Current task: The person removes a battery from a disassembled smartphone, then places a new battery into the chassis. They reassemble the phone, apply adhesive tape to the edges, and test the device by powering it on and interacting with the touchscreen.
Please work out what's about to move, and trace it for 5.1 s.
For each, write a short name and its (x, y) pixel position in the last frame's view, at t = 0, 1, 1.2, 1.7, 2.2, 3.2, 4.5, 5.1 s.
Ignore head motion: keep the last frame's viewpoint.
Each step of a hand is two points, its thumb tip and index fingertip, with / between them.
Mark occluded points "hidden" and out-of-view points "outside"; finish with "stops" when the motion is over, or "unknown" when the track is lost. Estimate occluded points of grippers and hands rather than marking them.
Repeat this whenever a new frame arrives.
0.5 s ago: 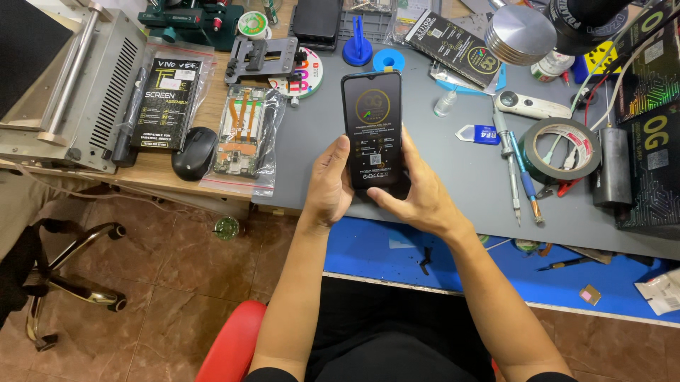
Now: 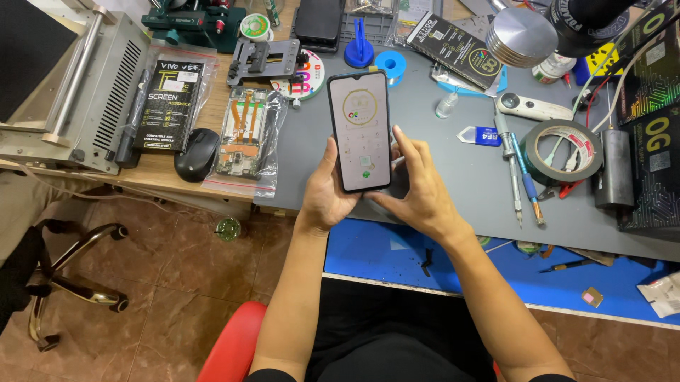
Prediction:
right hand: (367, 195)/(398, 127) (373, 179)/(383, 133) (357, 180)/(358, 138) (360, 180)/(363, 137) (369, 179)/(373, 135) (380, 166)/(386, 114) (376, 164)/(387, 113) (389, 159)/(408, 103)

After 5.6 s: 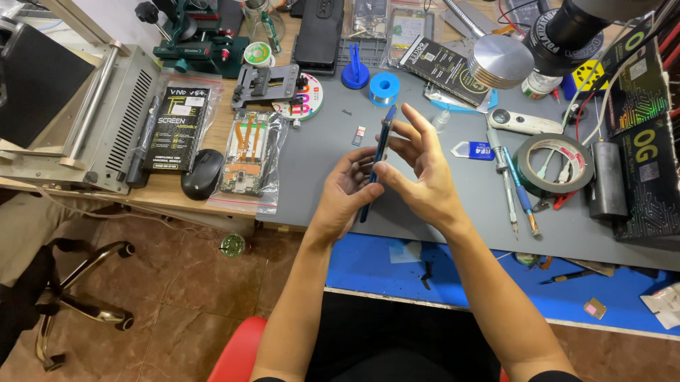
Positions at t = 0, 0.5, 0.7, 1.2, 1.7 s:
blue smartphone chassis: (377, 161) (382, 165) (383, 168) (379, 170) (362, 164)
phone display panel: (380, 161) (386, 164) (389, 165) (398, 163) (409, 171)
left hand: (384, 187)/(373, 148) (394, 194)/(378, 144) (397, 200)/(382, 145) (392, 208)/(378, 150) (380, 213)/(365, 142)
right hand: (376, 169)/(407, 106) (386, 172)/(419, 104) (389, 175)/(416, 106) (392, 192)/(418, 128) (407, 199)/(461, 119)

